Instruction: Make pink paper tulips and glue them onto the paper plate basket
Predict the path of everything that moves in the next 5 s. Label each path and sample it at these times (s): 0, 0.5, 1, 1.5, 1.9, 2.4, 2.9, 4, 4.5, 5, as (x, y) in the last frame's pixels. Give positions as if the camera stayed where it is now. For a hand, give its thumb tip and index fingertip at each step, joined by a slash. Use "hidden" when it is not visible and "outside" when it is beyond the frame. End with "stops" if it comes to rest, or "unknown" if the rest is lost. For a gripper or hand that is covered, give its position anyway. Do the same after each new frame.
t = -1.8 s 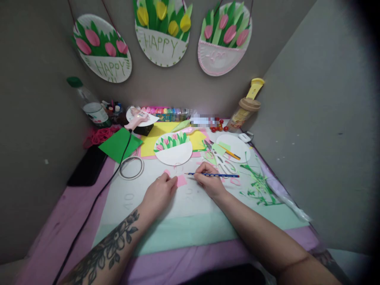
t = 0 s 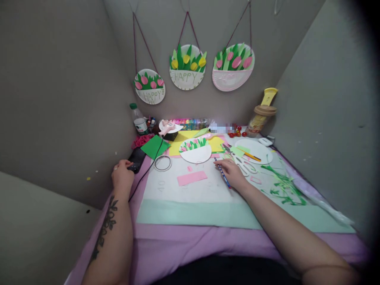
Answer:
white-handled scissors: (239, 162) (239, 162) (239, 162) (239, 162) (238, 160) (251, 143) (237, 148) (219, 166) (218, 171) (221, 163)
pink paper strip: (192, 178) (192, 178) (192, 178) (192, 178) (195, 174) (195, 174) (204, 145) (204, 143) (198, 148) (192, 146)
left hand: (128, 171)/(131, 163) (129, 173)/(134, 166) (129, 166)/(132, 159) (169, 168)/(168, 166) (192, 173)/(190, 171) (192, 174)/(189, 173) (198, 146)/(197, 153) (199, 145)/(197, 153) (197, 149)/(205, 145) (193, 145)/(198, 135)
right hand: (221, 167)/(213, 164) (220, 167)/(213, 165) (219, 167)/(212, 165) (247, 160)/(245, 161) (241, 165)/(245, 164) (250, 152)/(247, 155) (243, 157)/(227, 160) (217, 181)/(221, 174) (216, 183)/(222, 177) (218, 175)/(222, 173)

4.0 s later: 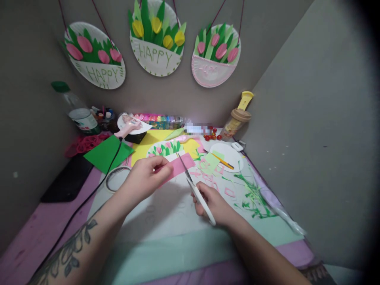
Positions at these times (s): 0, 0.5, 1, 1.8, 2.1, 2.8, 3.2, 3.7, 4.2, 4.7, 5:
white-handled scissors: (195, 188) (194, 195) (198, 183) (220, 166) (194, 187) stops
pink paper strip: (177, 167) (167, 179) (157, 176) (204, 186) stops
small pink paper piece: hidden hidden (169, 150) (171, 161) (170, 162) (178, 170) stops
left hand: (170, 167)/(167, 178) (166, 175)/(179, 167) (161, 167)/(169, 149) (175, 163)/(167, 158) (177, 163)/(174, 163) (184, 169)/(180, 173) (183, 169)/(181, 175) stops
right hand: (192, 211)/(197, 200) (191, 215)/(198, 203) (193, 202)/(198, 196) (209, 178)/(210, 175) (192, 209)/(188, 198) (191, 211)/(187, 201) (192, 210)/(187, 201) (192, 211)/(187, 202) (191, 209)/(187, 202) (193, 211)/(187, 202) (193, 211)/(188, 201)

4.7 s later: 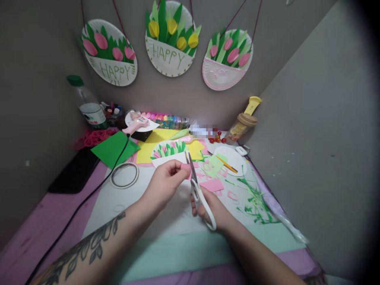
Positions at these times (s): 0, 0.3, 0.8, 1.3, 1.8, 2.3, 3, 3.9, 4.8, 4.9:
small pink paper piece: (186, 169) (186, 170) (185, 169) (185, 169) (183, 168) (181, 168) (181, 168) (180, 161) (183, 165) (183, 165)
left hand: (190, 168)/(187, 175) (190, 168)/(186, 175) (189, 167)/(186, 174) (190, 169)/(186, 174) (189, 168)/(185, 173) (189, 167)/(185, 173) (189, 168)/(185, 174) (189, 165)/(183, 168) (189, 170)/(187, 176) (189, 170)/(188, 176)

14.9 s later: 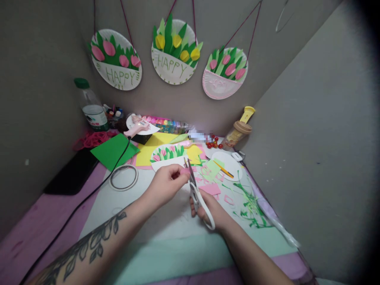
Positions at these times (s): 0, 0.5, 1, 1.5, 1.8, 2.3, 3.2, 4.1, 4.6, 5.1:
left hand: (189, 174)/(187, 180) (188, 173)/(187, 180) (187, 174)/(186, 181) (186, 176)/(187, 182) (186, 175)/(186, 181) (186, 175)/(185, 182) (186, 175)/(184, 182) (184, 170)/(180, 177) stops

